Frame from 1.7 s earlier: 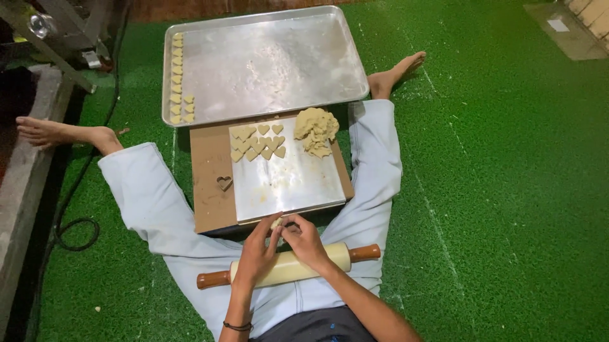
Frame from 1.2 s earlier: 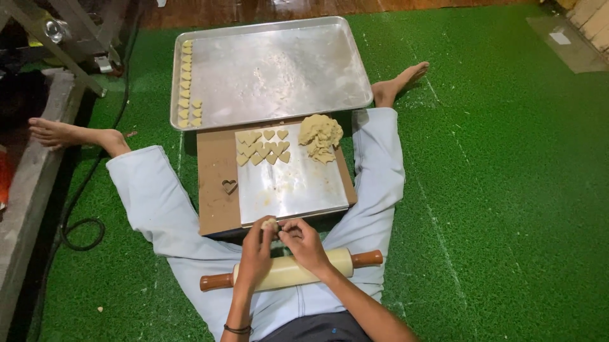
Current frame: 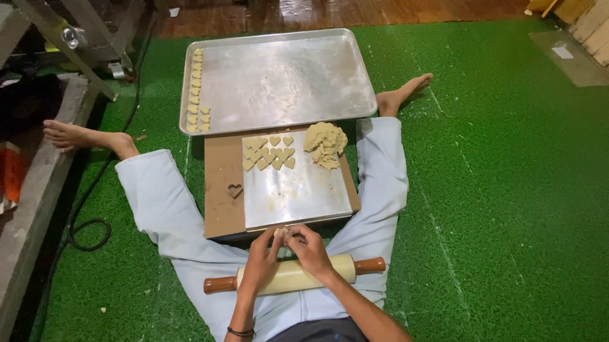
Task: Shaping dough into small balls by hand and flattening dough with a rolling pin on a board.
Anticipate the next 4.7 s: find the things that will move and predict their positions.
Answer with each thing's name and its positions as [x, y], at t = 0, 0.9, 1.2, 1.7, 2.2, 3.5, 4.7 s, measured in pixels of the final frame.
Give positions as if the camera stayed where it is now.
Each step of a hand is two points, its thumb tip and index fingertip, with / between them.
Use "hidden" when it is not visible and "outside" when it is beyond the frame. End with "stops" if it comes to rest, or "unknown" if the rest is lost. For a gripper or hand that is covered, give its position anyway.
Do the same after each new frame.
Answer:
left hand: [283, 236]/[287, 231] [278, 231]/[288, 227] [275, 229]/[286, 225] [274, 229]/[285, 226] [267, 228]/[277, 223] [263, 226]/[273, 222] [263, 226]/[272, 221]
right hand: [288, 240]/[285, 238] [284, 238]/[283, 238] [285, 237]/[283, 236] [283, 241]/[284, 237] [298, 228]/[295, 227] [298, 229]/[295, 236] [295, 230]/[293, 221]

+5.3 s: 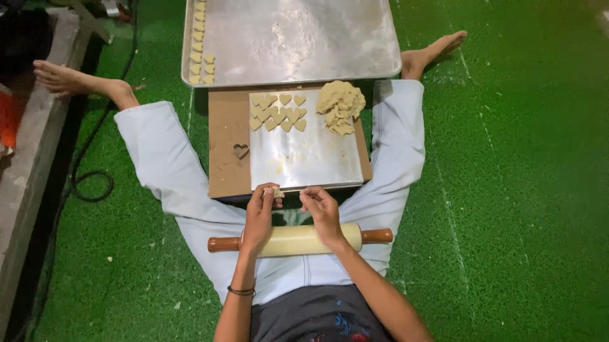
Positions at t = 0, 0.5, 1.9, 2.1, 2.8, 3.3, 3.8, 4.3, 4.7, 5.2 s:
small piece of pale dough: [277, 193] [278, 192] [273, 191] [272, 192] [270, 190] [288, 198] [292, 197] [296, 197] stops
left hand: [270, 190]/[279, 187] [271, 189]/[280, 185] [274, 189]/[282, 191] [267, 187]/[280, 193] [280, 188]/[284, 192] [284, 194]/[297, 190] [292, 200]/[302, 190] [297, 209]/[301, 189] [292, 206]/[296, 191] [301, 210]/[301, 191]
right hand: [302, 197]/[301, 194] [304, 195]/[304, 192] [317, 190]/[320, 180] [316, 191]/[320, 179] [295, 210]/[291, 194] [287, 209]/[289, 191] [294, 203]/[291, 194] [303, 196]/[301, 191] [296, 202]/[294, 203] [300, 201]/[297, 202]

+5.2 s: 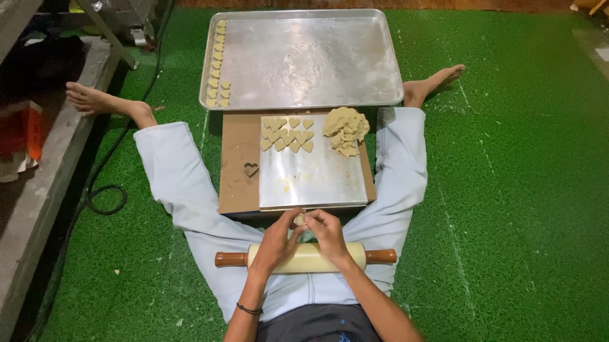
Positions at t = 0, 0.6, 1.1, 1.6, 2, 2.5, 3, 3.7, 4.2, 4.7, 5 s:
left hand: [305, 228]/[305, 209] [301, 223]/[307, 203] [299, 221]/[304, 206] [298, 219]/[301, 205] [299, 220]/[300, 211] [291, 216]/[292, 215] [290, 213]/[291, 212] [288, 211]/[292, 212] [287, 211]/[292, 211] [297, 220]/[295, 208] [293, 217]/[296, 209]
right hand: [304, 220]/[301, 220] [304, 217]/[300, 210] [300, 218]/[298, 212] [299, 218]/[297, 210] [300, 219]/[298, 213] [299, 222]/[297, 217] [297, 222]/[296, 213] [300, 219]/[297, 213] [297, 220]/[294, 209] [301, 219]/[299, 213] [297, 222]/[297, 215]

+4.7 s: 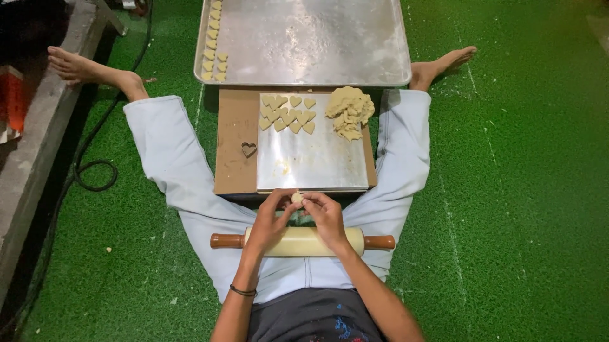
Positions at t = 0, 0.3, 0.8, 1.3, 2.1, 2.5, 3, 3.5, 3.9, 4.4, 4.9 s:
left hand: [298, 205]/[297, 192] [294, 201]/[298, 193] [293, 201]/[294, 195] [300, 210]/[303, 194] [302, 211]/[294, 205] [294, 205]/[296, 195] [292, 202]/[293, 195] [295, 204]/[298, 196] [297, 206]/[297, 198] stops
right hand: [302, 204]/[301, 197] [298, 207]/[298, 199] [300, 208]/[301, 198] [306, 203]/[302, 200] [298, 210]/[298, 200] [299, 210]/[298, 204] [298, 214]/[300, 210] [298, 210]/[299, 200] stops

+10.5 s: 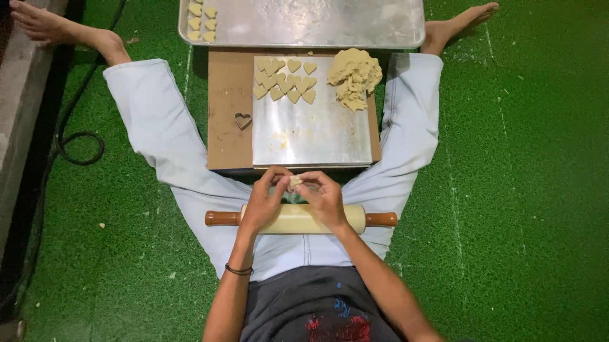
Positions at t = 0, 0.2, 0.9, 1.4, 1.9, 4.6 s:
left hand: [291, 180]/[293, 176] [297, 185]/[297, 173] [294, 181]/[296, 170] [297, 182]/[299, 172] [296, 181]/[290, 177] outside
right hand: [296, 188]/[300, 177] [301, 182]/[302, 176] [298, 181]/[297, 177] [298, 181]/[299, 173] [294, 189]/[294, 180] [442, 7]/outside

